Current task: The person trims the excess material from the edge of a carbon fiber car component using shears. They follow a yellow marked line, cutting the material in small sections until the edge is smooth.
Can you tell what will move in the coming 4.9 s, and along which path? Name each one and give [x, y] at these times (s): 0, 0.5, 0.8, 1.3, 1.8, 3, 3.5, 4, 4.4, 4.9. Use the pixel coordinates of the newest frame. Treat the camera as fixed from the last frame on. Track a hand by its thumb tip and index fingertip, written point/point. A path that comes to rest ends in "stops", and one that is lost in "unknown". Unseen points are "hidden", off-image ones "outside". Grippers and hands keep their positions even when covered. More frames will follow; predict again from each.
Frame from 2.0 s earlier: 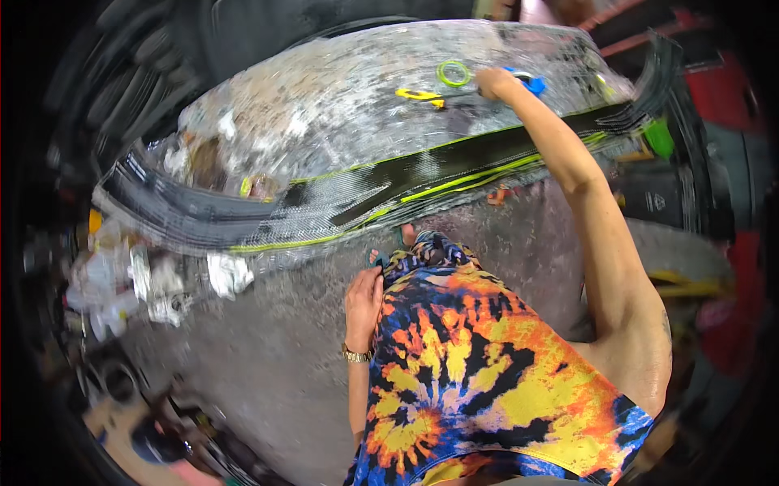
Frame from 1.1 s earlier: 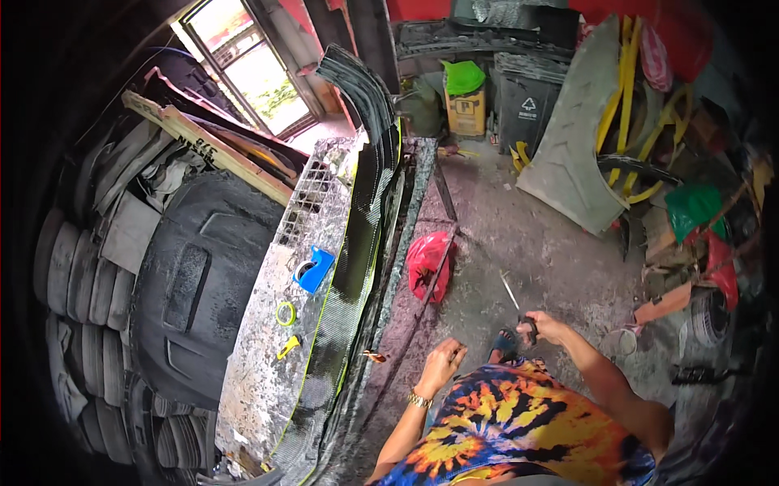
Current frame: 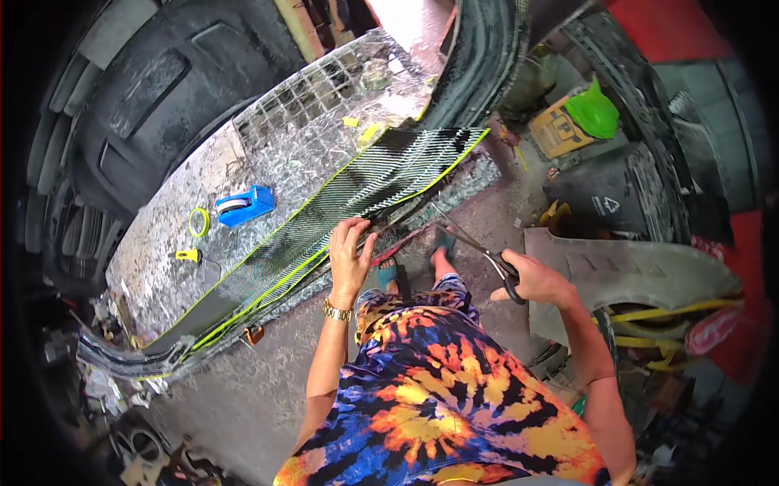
large metal shears with black handles: [484, 253] [499, 170] [487, 167] [434, 186] [409, 189] [399, 188] [392, 177] [385, 179] [388, 182] [386, 168]
carbon fiber sheet with yellow tape edges: [319, 225] [360, 175] [350, 178] [329, 194] [315, 206] [315, 209] [325, 193] [324, 197] stops
left hand: [374, 235]/[367, 223] [391, 197]/[377, 182] [381, 199]/[366, 186] [355, 202]/[347, 192] [346, 203]/[343, 201] [344, 204]/[356, 210] [354, 189]/[357, 198] [356, 192]/[359, 200] [356, 192]/[361, 196] [354, 200]/[356, 211]
right hand: [493, 298]/[513, 272] [534, 184]/[531, 165] [520, 164]/[515, 158] [454, 187]/[459, 200] [419, 180]/[439, 203] [413, 173]/[439, 190] [398, 172]/[422, 184] [388, 177]/[414, 186] [395, 178]/[419, 186] [397, 149]/[421, 165]

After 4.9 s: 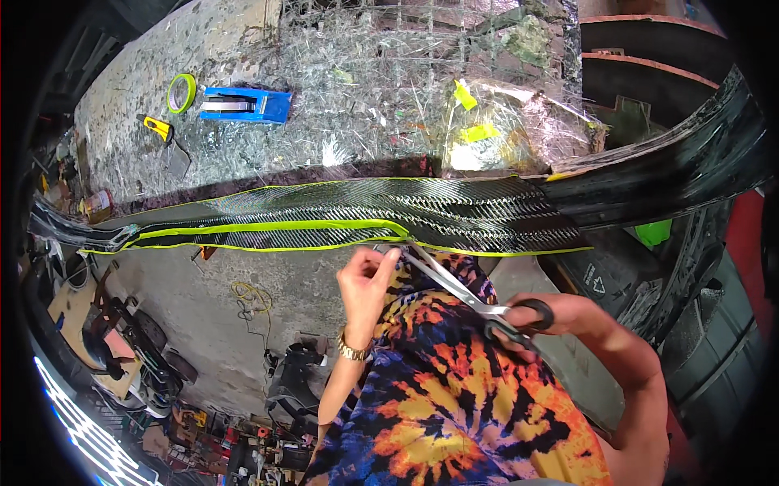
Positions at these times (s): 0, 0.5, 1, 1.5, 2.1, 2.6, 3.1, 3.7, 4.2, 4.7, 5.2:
large metal shears with black handles: [475, 304] [472, 268] [442, 284] [419, 282] [421, 286] [414, 282] [413, 285] [413, 286] [414, 287] [403, 279] [408, 281]
carbon fiber sheet with yellow tape edges: [347, 215] [314, 229] [288, 243] [269, 247] [264, 249] [264, 252] stops
left hand: [395, 253]/[390, 265] [371, 250]/[369, 242] [366, 262]/[365, 254] [360, 266]/[360, 259] [358, 266]/[361, 260] [358, 268]/[359, 261] stops
right hand: [512, 321]/[515, 345] [524, 300]/[524, 276] [489, 313]/[490, 290] [449, 313]/[462, 286] [445, 319]/[461, 288] [438, 319]/[457, 283] [435, 320]/[455, 287] [437, 324]/[453, 286] [436, 327]/[456, 288] [424, 313]/[442, 280] [429, 316]/[446, 281]

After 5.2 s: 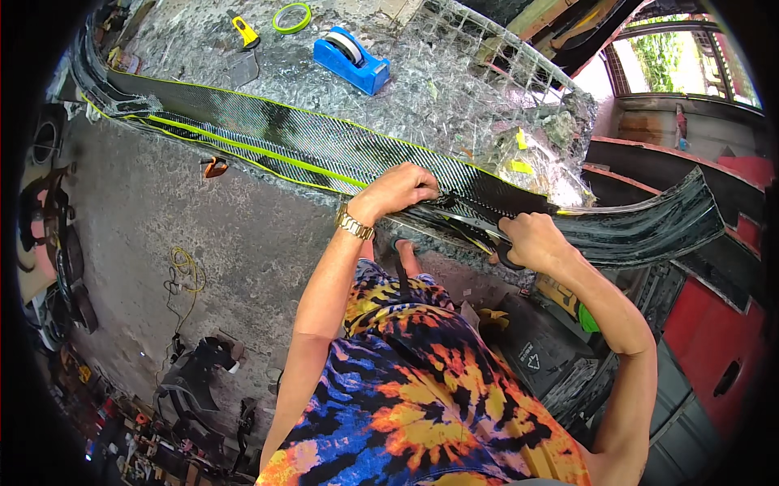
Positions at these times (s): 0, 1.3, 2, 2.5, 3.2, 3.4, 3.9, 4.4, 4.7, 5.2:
large metal shears with black handles: [481, 225] [493, 174] [485, 175] [475, 169] [479, 177] [515, 194] [502, 231] [485, 243] [472, 242] [466, 246]
carbon fiber sheet with yellow tape edges: [331, 152] [363, 138] [353, 138] [352, 137] [349, 133] [349, 134] [346, 138] [330, 147] [322, 147] [317, 150]
left hand: [436, 196]/[432, 195] [413, 201]/[423, 186] [411, 198]/[415, 182] [409, 193]/[413, 181] [398, 190]/[400, 169] [389, 194]/[390, 169] [408, 175]/[409, 168] [388, 181]/[393, 171] [381, 181]/[391, 170] [384, 187]/[394, 175]
right hand: [494, 261]/[513, 232] [501, 190]/[527, 203] [500, 189]/[527, 199] [485, 186]/[514, 192] [492, 195]/[519, 207] [529, 222]/[556, 219] [527, 266]/[537, 247] [517, 272]/[521, 260] [506, 271]/[510, 261] [471, 285]/[494, 263]

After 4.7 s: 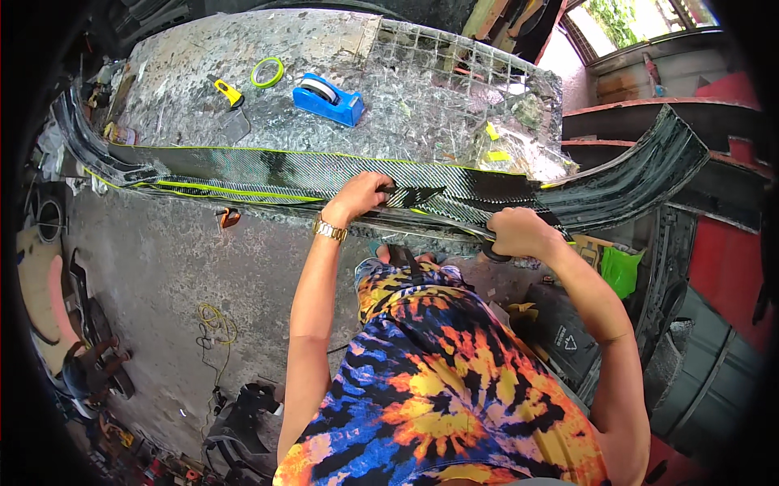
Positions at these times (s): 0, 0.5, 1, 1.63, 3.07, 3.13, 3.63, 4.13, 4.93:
large metal shears with black handles: [469, 228] [464, 233] [460, 236] [461, 235] [450, 237] [450, 237] [435, 239] [436, 237] [488, 227]
carbon fiber sheet with yellow tape edges: [331, 177] [328, 181] [328, 182] [327, 184] [310, 191] [310, 191] [308, 192] [324, 179] [350, 160]
left hand: [384, 196]/[391, 186] [388, 201]/[395, 189] [382, 201]/[394, 189] [382, 202]/[392, 193] [359, 206]/[371, 197] stops
right hand: [502, 245]/[505, 237] [475, 263]/[492, 243] [467, 266]/[490, 249] [470, 266]/[492, 247] [454, 268]/[472, 242] [455, 269]/[473, 242] [441, 269]/[464, 244] [444, 267]/[461, 242] [507, 260]/[526, 241]

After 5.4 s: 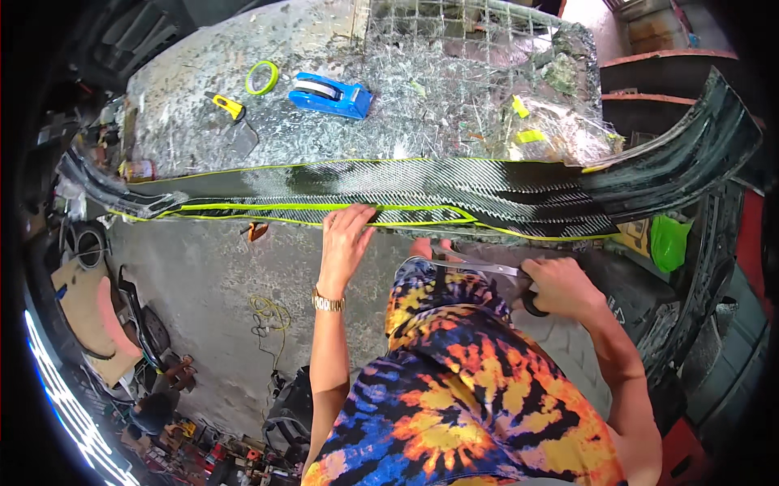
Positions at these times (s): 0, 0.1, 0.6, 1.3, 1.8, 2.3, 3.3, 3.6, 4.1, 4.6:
large metal shears with black handles: [500, 270] [493, 279] [433, 263] [430, 258] [414, 252] [418, 248] [402, 252] [401, 251] [404, 265] [390, 266]
carbon fiber sheet with yellow tape edges: [365, 192] [364, 199] [304, 208] [298, 220] [296, 222] [297, 215] [288, 218] [287, 218] [282, 230] [274, 228]
left hand: [373, 229]/[373, 210] [375, 234]/[375, 219] [344, 219]/[340, 216] [345, 231]/[342, 226] [343, 231]/[340, 226] [346, 225]/[342, 220] [317, 229]/[316, 224] [316, 231]/[315, 224] [311, 250]/[307, 239] [305, 241]/[305, 237]
right hand: [522, 303]/[535, 278] [514, 311]/[527, 285] [444, 296]/[467, 273] [442, 297]/[466, 265] [426, 288]/[448, 256] [432, 282]/[448, 252] [413, 286]/[433, 256] [413, 284]/[432, 257] [411, 297]/[431, 265] [398, 295]/[416, 270]

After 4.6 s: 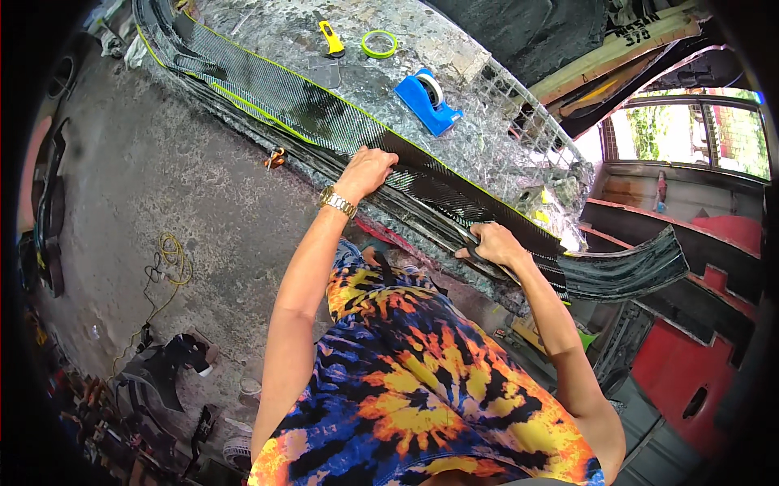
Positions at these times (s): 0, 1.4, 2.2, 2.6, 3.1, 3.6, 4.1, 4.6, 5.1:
large metal shears with black handles: [459, 230] [452, 226] [454, 229] [444, 227] stops
left hand: [389, 169]/[391, 166] [380, 167]/[381, 163] [373, 171]/[376, 163] [372, 167]/[375, 163] [370, 167]/[373, 163] [369, 172]/[372, 162] [366, 166]/[368, 159] [366, 166]/[370, 162] [366, 173]/[369, 165]
right hand: [459, 256]/[475, 243] [452, 255]/[469, 241] [455, 259]/[473, 243] [444, 254]/[464, 243] stops

